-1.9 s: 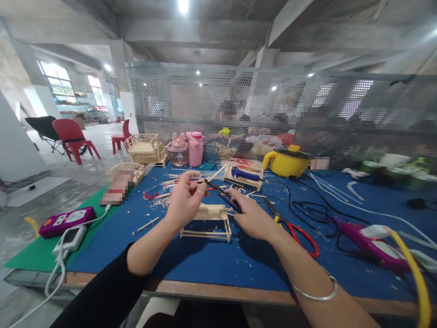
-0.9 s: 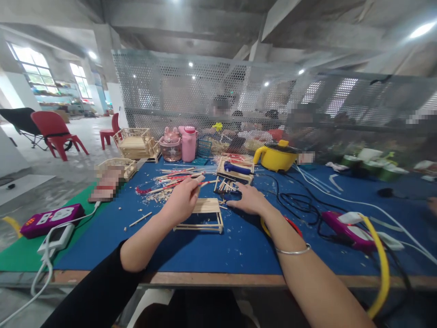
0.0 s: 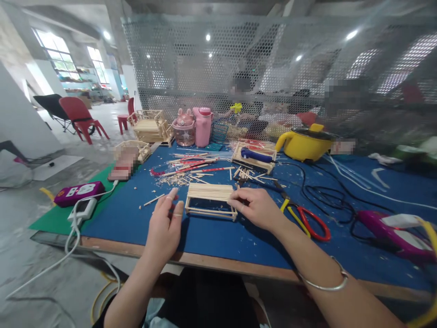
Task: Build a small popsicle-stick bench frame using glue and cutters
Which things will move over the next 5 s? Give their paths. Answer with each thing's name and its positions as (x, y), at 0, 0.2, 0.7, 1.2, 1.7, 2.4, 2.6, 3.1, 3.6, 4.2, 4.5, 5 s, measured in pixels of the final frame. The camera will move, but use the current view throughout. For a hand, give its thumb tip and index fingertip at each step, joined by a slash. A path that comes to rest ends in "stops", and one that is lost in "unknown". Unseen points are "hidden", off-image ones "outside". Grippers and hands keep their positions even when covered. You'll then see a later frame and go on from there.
blue hot glue gun: (255, 156) (255, 156) (255, 156) (255, 156) (255, 156) (255, 156) (255, 156) (255, 156) (255, 156) (256, 147) (269, 157) (274, 187)
trimmed wooden stick: (212, 199) (211, 199) (210, 199) (210, 199) (210, 199) (223, 199) hidden hidden hidden hidden hidden hidden
left hand: (181, 205)/(179, 191) (189, 206)/(189, 195) (189, 208)/(189, 198) (190, 207)/(190, 198) (191, 205)/(192, 199) (238, 232)/(225, 196) (239, 229)/(222, 196) (238, 230)/(221, 196) (237, 230)/(222, 196) (231, 223)/(221, 200) (211, 208)/(221, 206) (226, 205)/(222, 213)
right hand: (230, 201)/(229, 205) (230, 202)/(229, 206) (230, 201)/(236, 202) (234, 202)/(235, 200) (233, 201)/(234, 199) (232, 202)/(234, 193) (276, 167)/(273, 183) (252, 179)/(259, 192) (269, 164)/(269, 154) (251, 152)/(255, 149) (261, 167)/(260, 168) (279, 194)/(270, 194)

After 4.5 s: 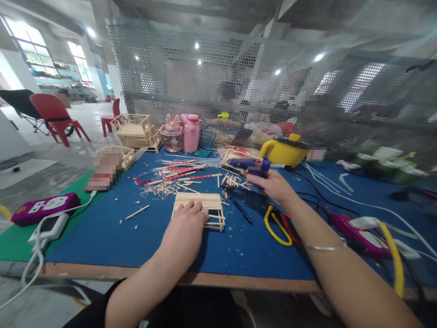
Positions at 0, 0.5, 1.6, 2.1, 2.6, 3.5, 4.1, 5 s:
blue hot glue gun: (253, 166) (258, 196) (252, 197) (252, 197) (254, 190) (201, 207) (202, 209) (281, 163)
trimmed wooden stick: hidden hidden (146, 211) (167, 225) (173, 230) (175, 232) (175, 232) (198, 196)
left hand: (198, 218)/(208, 215) (213, 215)/(209, 223) (138, 217)/(143, 212) (170, 224)/(171, 221) (169, 227)/(172, 222) (165, 227)/(170, 228) (164, 228)/(170, 229) (205, 204)/(205, 194)
right hand: (246, 175)/(246, 176) (263, 203)/(255, 202) (255, 205)/(248, 204) (254, 205)/(249, 204) (255, 197)/(249, 198) (206, 213)/(199, 207) (209, 215)/(200, 203) (286, 158)/(272, 164)

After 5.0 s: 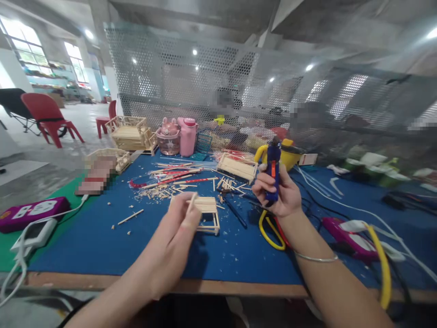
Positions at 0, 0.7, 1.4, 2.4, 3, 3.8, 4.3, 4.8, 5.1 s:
blue hot glue gun: (273, 169) (288, 177) (242, 186) (195, 213) (194, 213) (240, 168) (240, 166) (246, 169) (246, 169)
trimmed wooden stick: (192, 201) (251, 191) (147, 220) (165, 238) (165, 239) (163, 237) (158, 212) (205, 221) (202, 215)
wooden stick bench frame: (205, 214) (205, 214) (205, 214) (185, 212) (186, 212) (191, 213) stops
left hand: (199, 210)/(199, 199) (247, 192)/(251, 200) (161, 215)/(158, 223) (163, 229)/(168, 222) (164, 228)/(168, 222) (164, 232)/(167, 221) (153, 226)/(158, 206) (193, 219)/(203, 202) (178, 217)/(169, 194)
right hand: (278, 164)/(265, 169) (293, 169)/(276, 178) (243, 190)/(239, 196) (202, 217)/(195, 209) (200, 217)/(194, 209) (238, 177)/(237, 170) (244, 170)/(243, 163) (217, 222)/(217, 220) (223, 216)/(221, 220)

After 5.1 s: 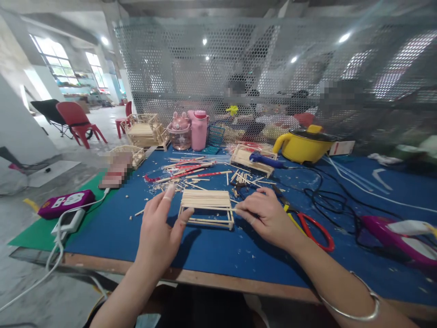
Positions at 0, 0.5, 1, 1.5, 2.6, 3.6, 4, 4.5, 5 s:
trimmed wooden stick: (215, 209) (206, 206) (206, 206) (205, 206) (204, 205) (205, 205) (206, 206) (206, 206) (199, 205)
wooden stick bench frame: (207, 207) (206, 207) (206, 208) (206, 207) (203, 206) (203, 198) (207, 203) (208, 203) (202, 204)
left hand: (191, 210)/(180, 186) (185, 217)/(180, 203) (185, 218)/(181, 204) (185, 216)/(178, 202) (185, 217)/(175, 199) (184, 226)/(178, 206) (182, 224)/(179, 208) (184, 224)/(182, 211) (184, 217)/(174, 197)
right hand: (238, 210)/(236, 214) (234, 207)/(233, 212) (234, 207)/(234, 214) (232, 205)/(233, 210) (235, 207)/(233, 211) (234, 207)/(233, 207) (236, 211)/(236, 209) (235, 210)/(229, 212) (211, 224)/(210, 189)

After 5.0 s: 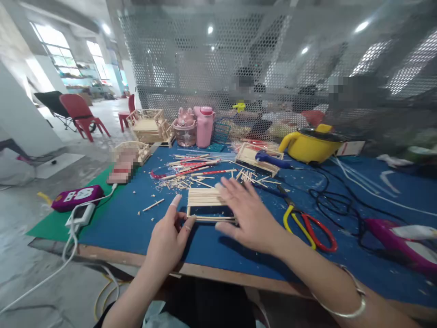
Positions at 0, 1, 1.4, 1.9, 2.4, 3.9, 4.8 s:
wooden stick bench frame: (208, 204) (221, 211) (224, 210) (217, 211) stops
left hand: (191, 215)/(180, 195) (252, 234)/(231, 190) (250, 237)/(230, 190) (267, 206)/(267, 190) (286, 215)/(273, 206) (214, 160)/(217, 153) (246, 183)/(246, 160)
right hand: (217, 223)/(216, 189) (281, 168)/(273, 162) (286, 166)/(261, 168) (292, 165)/(265, 162) (298, 167)/(252, 163) (201, 207)/(210, 164) (243, 213)/(212, 171)

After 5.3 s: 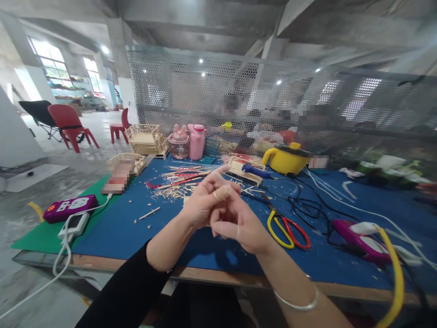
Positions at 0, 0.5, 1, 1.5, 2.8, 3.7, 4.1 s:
long wooden stick: hidden hidden hidden hidden hidden (228, 159) (211, 189)
left hand: (228, 181)/(228, 165) (201, 178)/(201, 175) (189, 227)/(186, 207) (188, 222)/(186, 210) (186, 219)/(184, 207) (207, 184)/(208, 187) (185, 199)/(185, 190)
right hand: (213, 222)/(208, 179) (230, 195)/(245, 206) (221, 209)/(224, 209) (218, 209)/(218, 213) (231, 194)/(237, 208) (234, 188)/(226, 184) (238, 198)/(237, 203)

